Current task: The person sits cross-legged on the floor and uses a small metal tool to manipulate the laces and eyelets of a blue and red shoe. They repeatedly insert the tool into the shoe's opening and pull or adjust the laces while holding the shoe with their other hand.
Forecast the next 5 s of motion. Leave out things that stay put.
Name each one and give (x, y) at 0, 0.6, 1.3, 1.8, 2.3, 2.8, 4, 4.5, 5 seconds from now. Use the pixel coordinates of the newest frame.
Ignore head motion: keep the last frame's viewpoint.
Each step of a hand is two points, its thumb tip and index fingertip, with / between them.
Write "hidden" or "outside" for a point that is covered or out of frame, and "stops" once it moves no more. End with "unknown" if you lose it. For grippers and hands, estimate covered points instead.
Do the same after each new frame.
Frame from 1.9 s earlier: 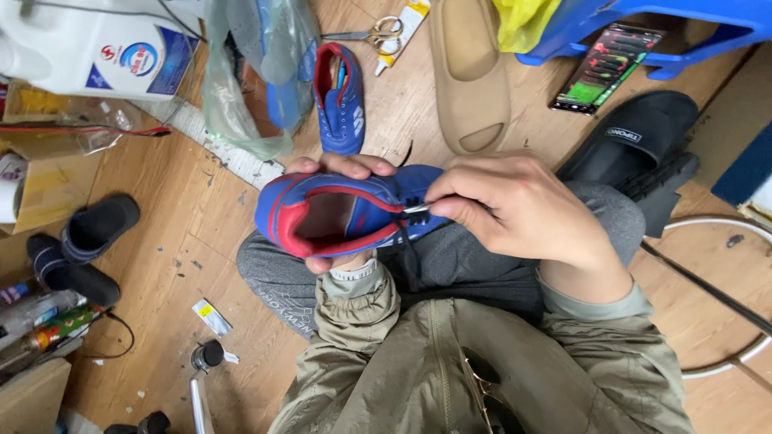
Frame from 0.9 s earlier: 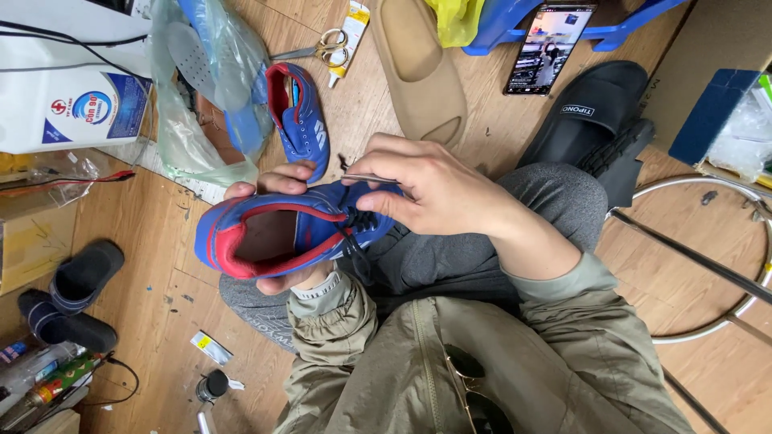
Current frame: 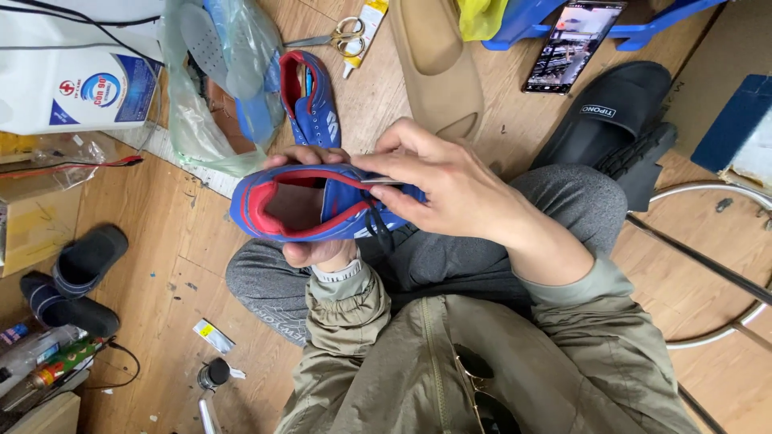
blue and red shoe with black laces: (332, 203) (330, 201) (325, 210) (323, 207) (323, 207) (321, 218) (320, 218) (322, 219) (324, 204)
small metal tweezers: (386, 182) (395, 196) (363, 197) (354, 184) (357, 194) (354, 207) (359, 206) (358, 203) (374, 208)
left hand: (294, 257)/(285, 163) (296, 249)/(283, 161) (292, 279)/(270, 174) (284, 252)/(264, 177) (279, 262)/(257, 178) (296, 298)/(256, 200) (297, 298)/(247, 208) (312, 304)/(254, 209) (291, 281)/(255, 180)
right hand: (380, 186)/(354, 164) (415, 200)/(409, 189) (376, 199)/(382, 201) (369, 182)/(363, 175) (367, 196)/(357, 183) (368, 201)/(364, 203) (373, 207)/(361, 195) (375, 199)/(364, 190) (397, 198)/(370, 196)

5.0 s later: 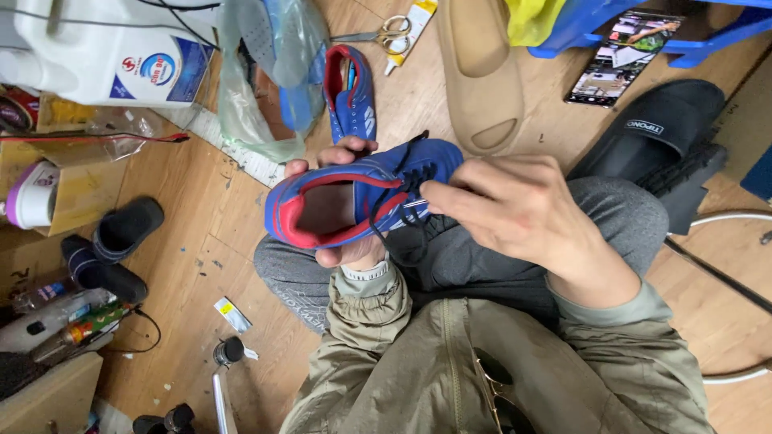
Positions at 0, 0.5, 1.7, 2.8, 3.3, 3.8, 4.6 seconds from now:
blue and red shoe with black laces: (365, 195) (375, 194) (380, 195) (386, 194) (373, 204) (384, 202) (387, 195)
small metal tweezers: (421, 203) (426, 196) (433, 187) (419, 209) (419, 201) (416, 202) (420, 192)
left hand: (327, 268)/(301, 166) (366, 275)/(314, 185) (382, 264)/(326, 200) (339, 267)/(311, 162) (364, 275)/(312, 184) (355, 272)/(313, 180) (353, 266)/(316, 176)
right hand: (447, 194)/(416, 190) (437, 192)/(446, 203) (447, 183)/(454, 199) (437, 213)/(430, 198) (451, 197)/(432, 185) (442, 198)/(429, 185) (445, 190)/(436, 172)

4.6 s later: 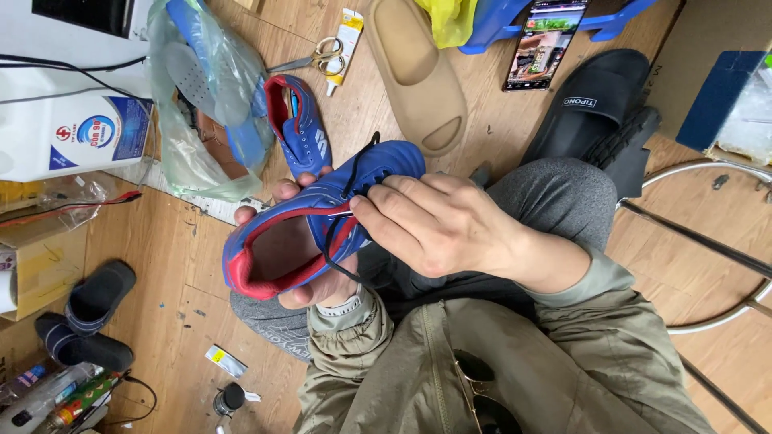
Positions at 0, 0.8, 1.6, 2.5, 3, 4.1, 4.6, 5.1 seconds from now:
blue and red shoe with black laces: (323, 219) (326, 219) (378, 204) (386, 140) (377, 132) (382, 142) (373, 150) (379, 146)
small metal tweezers: (346, 213) (350, 217) (347, 216) (415, 178) (404, 181) (388, 193) stops
left hand: (298, 296)/(247, 212) (285, 299)/(252, 210) (357, 228)/(350, 176) (356, 192)/(377, 168) (369, 192)/(368, 168) (356, 199)/(367, 174) (353, 201)/(358, 178) (359, 196)/(368, 178)
right hand: (372, 208)/(358, 192) (366, 212)/(359, 203) (360, 210)/(358, 204) (431, 174)/(421, 175) (422, 182)/(428, 182) (393, 192)/(405, 193) (393, 189)/(412, 189) (391, 183)/(405, 187)

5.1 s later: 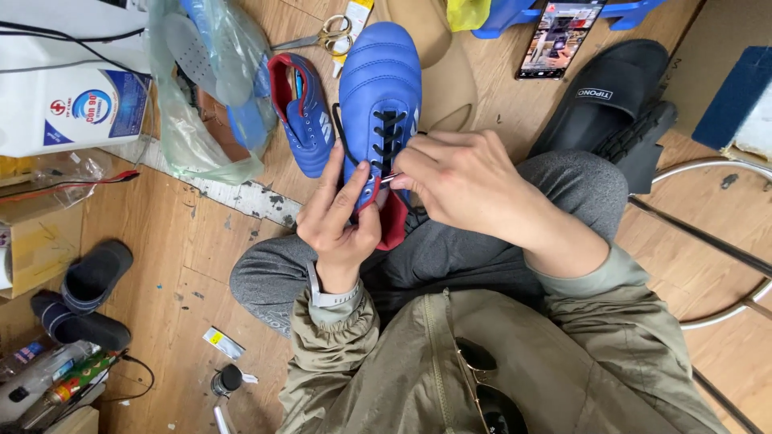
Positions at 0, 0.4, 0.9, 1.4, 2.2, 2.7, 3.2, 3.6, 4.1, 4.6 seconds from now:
blue and red shoe with black laces: (381, 133) (392, 152) (380, 144) (388, 153) (386, 161) (397, 162) (385, 158) (389, 161) (389, 164) (387, 155)
small metal tweezers: (392, 177) (388, 196) (391, 182) (389, 185) (391, 189) (398, 205) (394, 194) (393, 198) (389, 211) (405, 189)
left hand: (359, 185)/(369, 166) (360, 196)/(364, 174) (357, 194)/(366, 176) (362, 196)/(370, 177) (354, 206)/(370, 180) (368, 204)/(387, 179) (351, 204)/(365, 178) (360, 201)/(376, 184) (350, 210)/(368, 186) (356, 201)/(371, 182)
right hand: (393, 172)/(408, 176) (394, 190)/(410, 188) (391, 178)/(412, 182) (395, 184)/(413, 181) (402, 182)/(419, 184) (401, 201)/(421, 197) (399, 192)/(421, 192) (396, 193)/(411, 192) (397, 207)/(414, 206) (404, 188)/(428, 189)

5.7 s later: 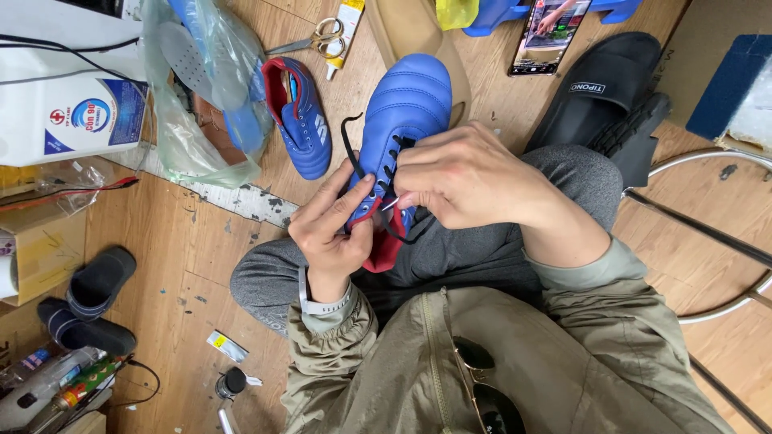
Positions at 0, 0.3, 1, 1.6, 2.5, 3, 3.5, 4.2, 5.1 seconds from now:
blue and red shoe with black laces: (391, 160) (384, 153) (382, 144) (387, 153) (369, 144) (370, 141) (384, 156) (379, 148) (389, 157)
small metal tweezers: (392, 203) (389, 198) (396, 182) (384, 193) (387, 176) (387, 180) (382, 198) (403, 167) (386, 197)
left hand: (358, 200)/(375, 180) (348, 199)/(360, 176) (360, 186)/(370, 172) (356, 196)/(369, 176) (348, 187)/(357, 168) (355, 185)/(364, 168) (356, 196)/(364, 175) (354, 194)/(364, 174) (358, 202)/(365, 178)
right hand: (396, 197)/(409, 198) (397, 191)/(411, 193) (400, 182)/(420, 182) (388, 191)/(407, 184) (389, 178)/(410, 177) (390, 180)/(409, 176) (385, 196)/(394, 189) (409, 161)/(426, 167) (392, 193)/(402, 191)

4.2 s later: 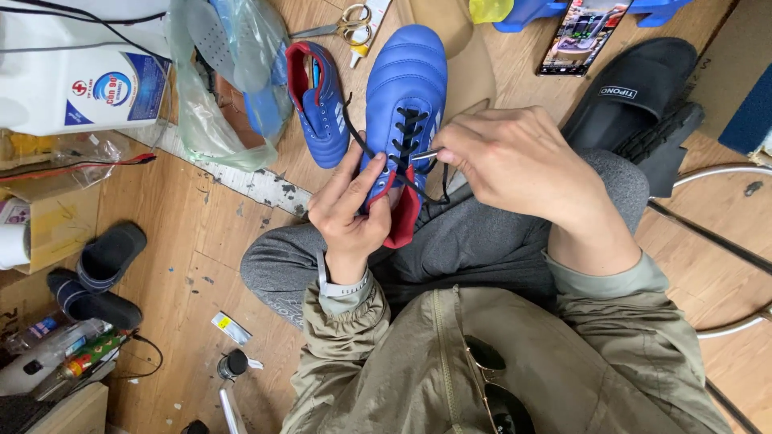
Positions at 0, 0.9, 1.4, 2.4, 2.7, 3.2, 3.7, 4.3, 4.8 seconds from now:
small metal tweezers: (427, 156) (407, 186) (408, 178) (404, 178) (404, 185) (414, 167) (411, 167) (414, 174) (408, 178)
right hand: (434, 149)/(450, 156) (414, 182)/(423, 181) (416, 169)/(426, 172) (413, 178)/(424, 173) (411, 180)/(422, 181) (421, 164)/(445, 169) (418, 166)/(441, 168) (423, 172)/(443, 174) (405, 178)/(427, 176)

